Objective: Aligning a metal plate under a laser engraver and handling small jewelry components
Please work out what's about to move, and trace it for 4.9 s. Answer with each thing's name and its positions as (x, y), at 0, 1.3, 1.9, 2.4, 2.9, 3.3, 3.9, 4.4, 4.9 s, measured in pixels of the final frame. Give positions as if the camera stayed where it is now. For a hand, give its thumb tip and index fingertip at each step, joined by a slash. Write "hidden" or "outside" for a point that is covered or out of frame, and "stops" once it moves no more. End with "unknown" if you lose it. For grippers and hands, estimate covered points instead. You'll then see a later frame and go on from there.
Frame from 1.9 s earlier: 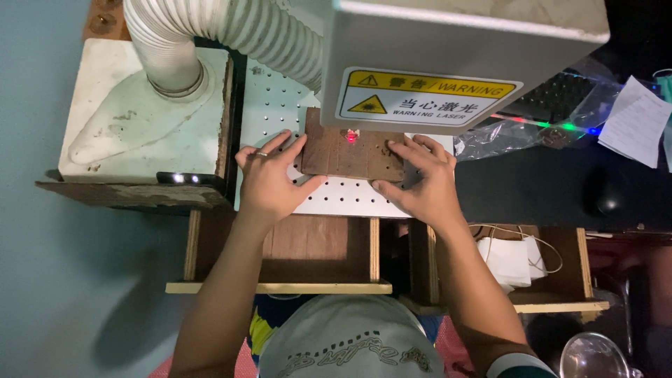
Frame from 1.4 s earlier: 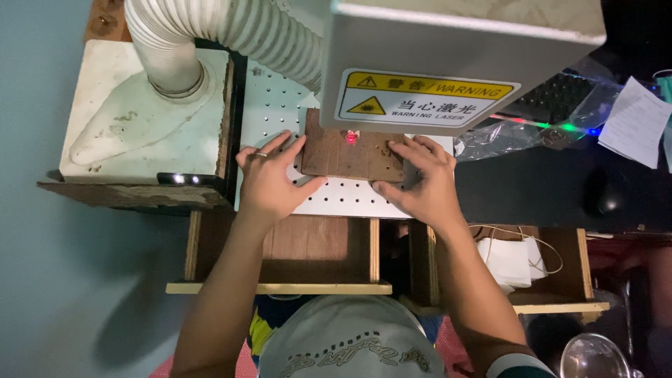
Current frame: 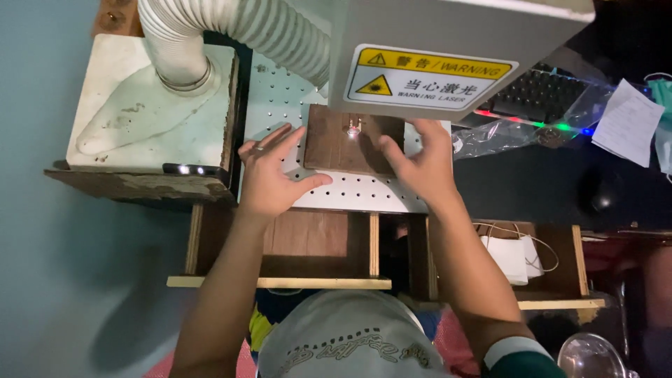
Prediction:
white corrugated exhaust hose: (247, 18) (247, 18) (247, 18) (247, 18) (247, 18) (235, 8) (244, 9) (243, 12) (251, 20)
left hand: (330, 183)/(301, 128) (376, 220)/(382, 217) (334, 163)/(323, 139) (217, 66)/outside (201, 88)/outside (185, 118)/(167, 75) (185, 131)/(157, 73) stops
right hand: (383, 139)/(389, 113) (393, 228)/(438, 208) (382, 91)/(383, 82) (391, 104)/(398, 81) (329, 154)/(320, 153) (153, 63)/(193, 33) (143, 61)/(174, 46) (141, 58)/(173, 46) (206, 73)/(163, 63)

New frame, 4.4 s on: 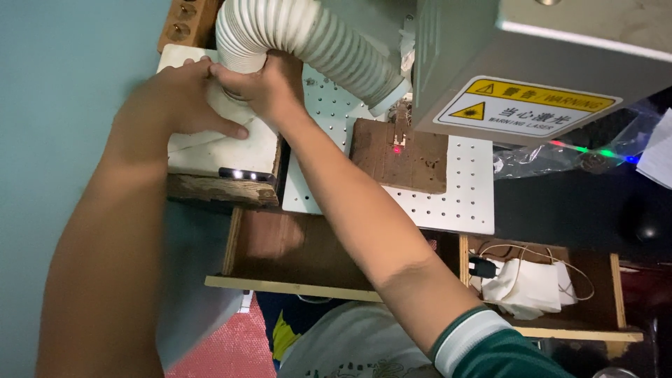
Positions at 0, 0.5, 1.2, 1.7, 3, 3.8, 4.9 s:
brown wooden board with small metal plate: (399, 156) (399, 156) (399, 156) (399, 156) (376, 173) (351, 176) (351, 176)
small clear plastic bag: (534, 161) (534, 161) (534, 161) (534, 161) (532, 162) (535, 202) (428, 240)
left hand: (245, 135)/(224, 81) (244, 138)/(221, 78) (247, 137)/(222, 84) (246, 135)/(224, 80) (398, 232)/(397, 204) (405, 242)/(390, 212) (381, 215)/(376, 211)
right hand: (212, 68)/(239, 58) (255, 83)/(219, 72) (211, 67)/(246, 68) (272, 138)/(280, 97) (528, 170)/(536, 162) (569, 204)/(590, 216) (464, 251)/(475, 231)

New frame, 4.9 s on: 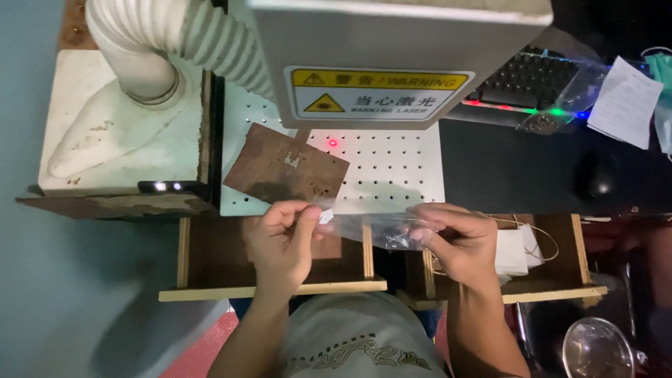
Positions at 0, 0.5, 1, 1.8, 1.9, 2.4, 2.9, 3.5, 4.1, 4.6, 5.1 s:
small clear plastic bag: (373, 229) (388, 275) (351, 293) (359, 251) (367, 219) (371, 165) (370, 152) (384, 140) (377, 136) (373, 137) (373, 146)
bunch of small metal rings: hidden hidden hidden (369, 140) (368, 140) (384, 142) (390, 143) (400, 166) stops
left hand: (317, 211)/(314, 207) (392, 265)/(387, 229) (378, 284)/(358, 253) (396, 250)/(371, 210) (402, 218)/(379, 177) (406, 171)/(387, 125) (390, 155)/(369, 117) (397, 150)/(378, 117) (395, 149)/(380, 125) stops
right hand: (408, 236)/(417, 214) (390, 285)/(377, 262) (327, 107)/(332, 106) (386, 141)/(373, 110) (386, 135)/(375, 110) (370, 133)/(372, 103) (381, 120)/(381, 82) (423, 115)/(405, 84) (385, 131)/(370, 94) (386, 110)/(368, 70) (378, 149)/(362, 109)

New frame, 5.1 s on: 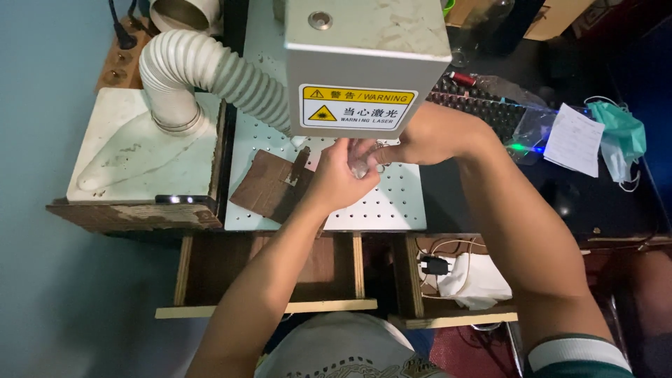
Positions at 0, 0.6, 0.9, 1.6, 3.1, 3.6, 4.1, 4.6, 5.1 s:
small clear plastic bag: (360, 163) (338, 175) (337, 176) (345, 174) (367, 174) (365, 173) (363, 172) (361, 170) (371, 195)
left hand: (376, 168)/(365, 151) (353, 181)/(350, 161) (355, 180)/(349, 158) (363, 184)/(360, 160) (387, 191)/(367, 146) (383, 186)/(368, 138) (384, 184)/(372, 141) (381, 184)/(373, 150) (366, 179)/(365, 176)
right hand: (364, 165)/(350, 135) (347, 142)/(331, 123) (381, 147)/(371, 132) (366, 159)/(372, 136) (388, 138)/(376, 108) (372, 160)/(367, 156) (369, 161)/(356, 153) (380, 172)/(369, 168) (398, 174)/(383, 165)

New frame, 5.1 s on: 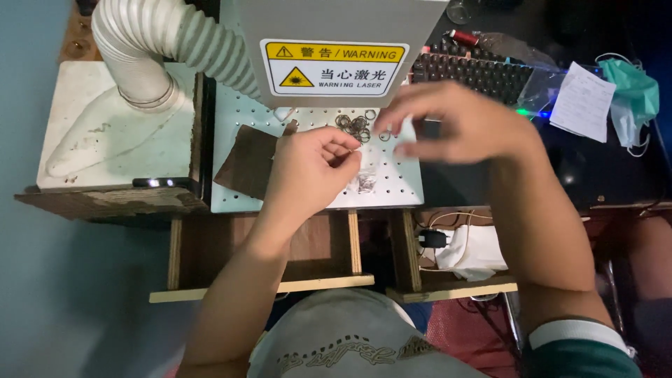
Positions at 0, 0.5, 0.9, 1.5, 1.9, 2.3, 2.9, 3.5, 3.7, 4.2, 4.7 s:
small clear plastic bag: (363, 171) (358, 169) (359, 169) (357, 169) (358, 174) (346, 176) (346, 177) (348, 179) (348, 179) (351, 180) (353, 175)
left hand: (357, 153)/(356, 150) (347, 156)/(356, 151) (349, 155)/(355, 150) (349, 149)/(342, 130) (350, 150)/(340, 125) (326, 160)/(315, 130) (329, 160)/(319, 129) (331, 159)/(323, 130) (332, 159)/(324, 129) (332, 157)/(328, 127) (347, 149)/(336, 124)
right hand: (392, 147)/(375, 137) (381, 136)/(377, 126) (384, 135)/(380, 128) (353, 152)/(357, 147) (374, 156)/(361, 154) (366, 138)/(358, 107) (356, 133)/(355, 101) (358, 128)/(356, 115) (359, 132)/(356, 119) (360, 131)/(361, 119) (373, 113)/(376, 105)

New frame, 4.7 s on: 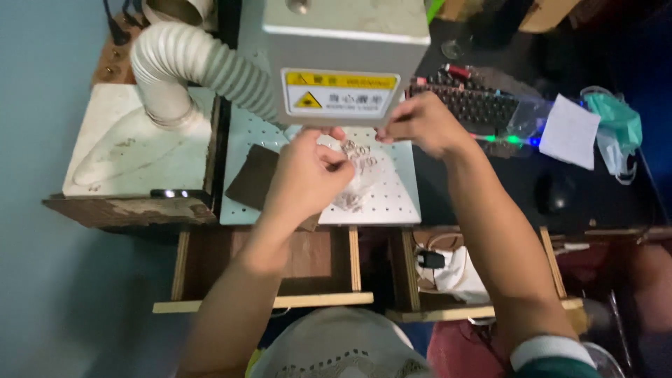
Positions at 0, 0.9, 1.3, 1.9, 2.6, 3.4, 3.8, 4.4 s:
bunch of small metal rings: (359, 154) (359, 154) (359, 154) (350, 152) (346, 156) (356, 140) (379, 132) (370, 160)
left hand: (350, 164)/(341, 142) (349, 159)/(338, 144) (343, 161)/(333, 142) (331, 180)/(320, 155) (331, 179)/(320, 154) (339, 167)/(328, 148) (342, 164)/(332, 143) (343, 162)/(333, 140)
right hand: (374, 134)/(376, 127) (362, 167)/(352, 151) (358, 163)/(360, 146) (359, 166)/(340, 148) (345, 164)/(344, 146) (350, 158)/(351, 140) (363, 148)/(352, 123) (368, 169)/(355, 161)

